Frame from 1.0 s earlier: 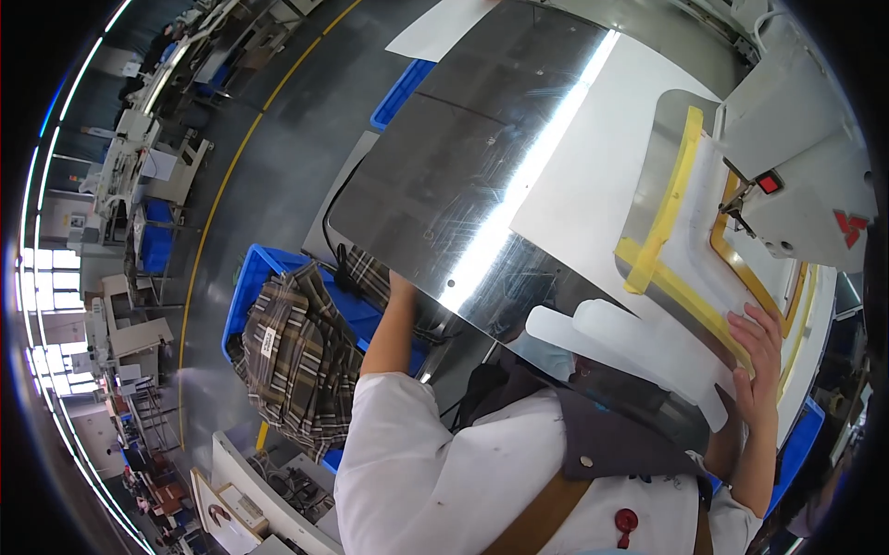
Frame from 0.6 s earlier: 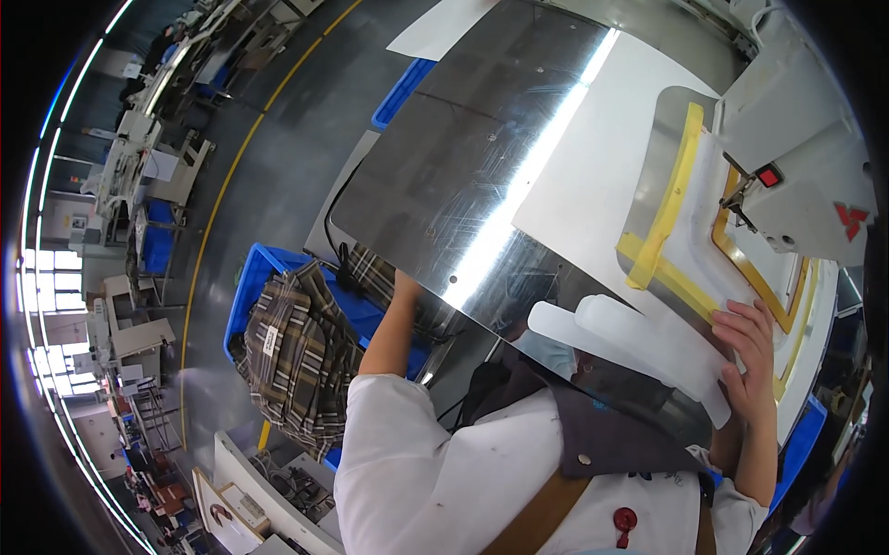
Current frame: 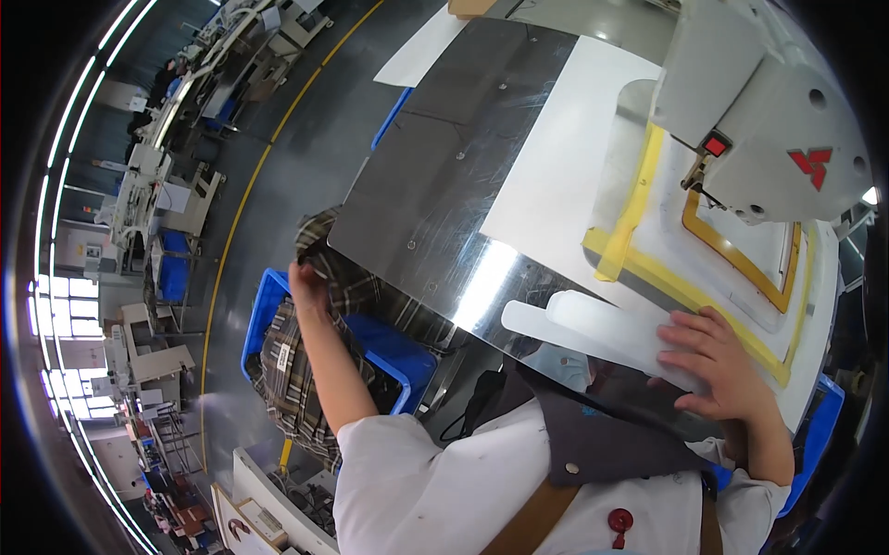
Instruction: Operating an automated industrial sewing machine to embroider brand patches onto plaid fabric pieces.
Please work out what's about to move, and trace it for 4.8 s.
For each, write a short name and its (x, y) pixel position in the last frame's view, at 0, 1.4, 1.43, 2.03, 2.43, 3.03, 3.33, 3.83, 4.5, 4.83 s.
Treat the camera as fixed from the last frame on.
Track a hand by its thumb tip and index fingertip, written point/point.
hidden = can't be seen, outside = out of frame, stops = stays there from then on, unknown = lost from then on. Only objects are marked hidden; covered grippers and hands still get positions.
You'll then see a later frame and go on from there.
plain plaid fabric panel: (331, 264) (531, 218) (536, 221) (565, 225) (679, 229) (682, 231) (681, 225) (734, 229) (738, 222) (738, 222)
plaid fabric piece with white brand patch: hidden hidden hidden hidden hidden hidden hidden hidden (798, 446) (770, 423)
yellow-taped positioning template: (667, 243) (667, 243) (667, 243) (667, 243) (667, 243) (672, 313) (683, 309) (686, 304) (705, 304) (705, 304)
left hand: (299, 254)/(311, 246) (580, 141)/(575, 113) (596, 142)/(584, 111) (606, 140)/(613, 109) (612, 138)/(620, 109) (597, 140)/(603, 118) (560, 140)/(564, 122) (612, 302)/(651, 259) (597, 263)/(619, 239) (599, 252)/(617, 231)
right hand: (673, 396)/(670, 350) (600, 268)/(585, 234) (607, 273)/(593, 239) (653, 286)/(648, 253) (732, 319)/(735, 296) (775, 214)/(777, 210) (795, 228)/(800, 226) (720, 358)/(739, 330) (799, 375)/(798, 366) (777, 399)/(776, 403)

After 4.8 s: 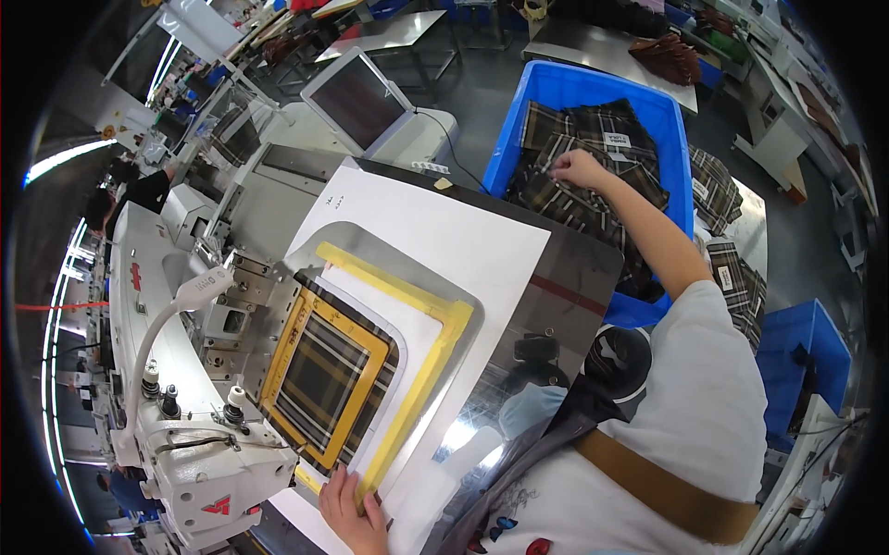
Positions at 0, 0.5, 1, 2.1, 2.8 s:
plaid fabric piece with white brand patch: (576, 180) (459, 183) (385, 422) (334, 369) (321, 369)
left hand: (365, 490)/(350, 475) (383, 483)/(353, 461) (362, 452)/(373, 444) (321, 427)/(311, 419) (307, 417)/(296, 399)
right hand: (549, 175)/(556, 172) (473, 114)/(461, 118) (390, 372)/(403, 359) (364, 448)/(345, 443) (362, 439)/(344, 435)

